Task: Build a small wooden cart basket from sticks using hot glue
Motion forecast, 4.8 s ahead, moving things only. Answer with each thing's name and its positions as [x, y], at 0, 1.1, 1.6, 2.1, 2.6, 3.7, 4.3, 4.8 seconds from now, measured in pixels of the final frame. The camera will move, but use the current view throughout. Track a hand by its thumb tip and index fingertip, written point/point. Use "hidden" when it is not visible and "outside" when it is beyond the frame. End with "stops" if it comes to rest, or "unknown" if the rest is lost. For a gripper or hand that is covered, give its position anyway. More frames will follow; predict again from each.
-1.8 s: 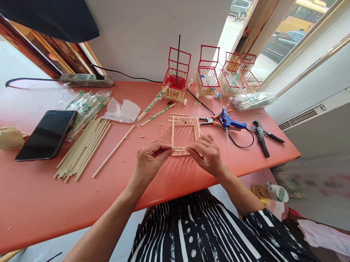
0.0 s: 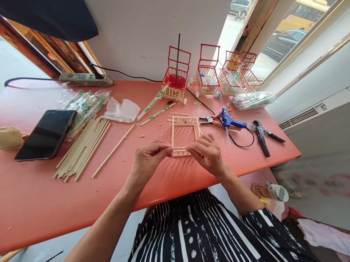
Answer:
left hand: [173, 148]/[173, 151] [172, 149]/[172, 147] [172, 149]/[173, 147] [170, 149]/[172, 149] [168, 147]/[167, 144] [173, 148]/[168, 148] stops

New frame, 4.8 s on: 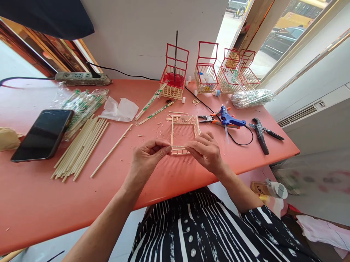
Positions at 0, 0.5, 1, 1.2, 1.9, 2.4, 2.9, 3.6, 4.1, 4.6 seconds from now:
short wooden stick: [178, 147] [179, 147] [179, 147] [179, 147] [178, 147] [182, 146] [188, 145] [190, 145] [190, 145] [186, 147]
left hand: [173, 147]/[170, 147] [175, 149]/[169, 147] [177, 148]/[169, 147] [178, 151]/[169, 147] [176, 149]/[171, 146] [174, 148]/[177, 139] [183, 147]/[188, 147] [182, 146]/[186, 148] [184, 147]/[187, 149] [177, 138]/[185, 137]
right hand: [186, 147]/[184, 148] [186, 147]/[185, 148] [186, 147]/[185, 148] [186, 147]/[185, 148] [186, 146]/[185, 148] [184, 147]/[186, 143] [185, 148]/[188, 138] [201, 149]/[197, 143] [201, 147]/[195, 146] [202, 148]/[195, 146]

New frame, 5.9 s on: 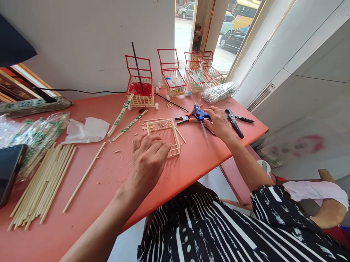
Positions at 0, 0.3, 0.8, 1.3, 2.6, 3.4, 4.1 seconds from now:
blue hot glue gun: [200, 114] [200, 114] [223, 118] [202, 139] [200, 140] stops
right hand: [206, 120]/[203, 111] [204, 121]/[203, 111] [218, 125]/[211, 126] [206, 146]/[204, 156] [204, 146]/[208, 156] stops

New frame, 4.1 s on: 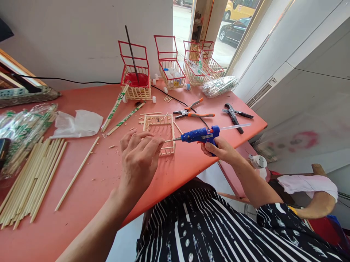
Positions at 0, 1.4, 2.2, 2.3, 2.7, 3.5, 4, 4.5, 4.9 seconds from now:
blue hot glue gun: [201, 135] [201, 107] stops
right hand: [204, 143]/[208, 152] [205, 111]/[204, 104] [172, 152]/[174, 144] [171, 148]/[173, 145] [171, 144]/[173, 146] [169, 143]/[172, 146] stops

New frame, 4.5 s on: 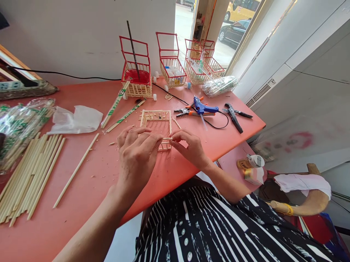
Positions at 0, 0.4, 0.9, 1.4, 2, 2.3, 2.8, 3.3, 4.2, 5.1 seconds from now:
unpainted wooden basket frame: [157, 129] [157, 129] [157, 129] [157, 129] [164, 128] [165, 127] [164, 125] [164, 125] [164, 118] [163, 119]
short wooden stick: [165, 138] [164, 138] [154, 139] [157, 135] [163, 134] [164, 134] [164, 131] [164, 130] [173, 125] [173, 125]
left hand: [159, 139]/[163, 141] [159, 140]/[164, 138] [128, 141]/[131, 124] [143, 141]/[140, 136] [150, 142]/[145, 135] [151, 143]/[148, 136] [155, 140]/[153, 134] [155, 139]/[154, 135] [174, 129]/[174, 125] [171, 127]/[171, 128]
right hand: [170, 141]/[171, 143] [169, 141]/[172, 145] [170, 140]/[174, 144] [174, 136]/[176, 140] [177, 133]/[178, 137] [177, 131]/[177, 135] [178, 126]/[173, 127] [178, 125]/[176, 132] stops

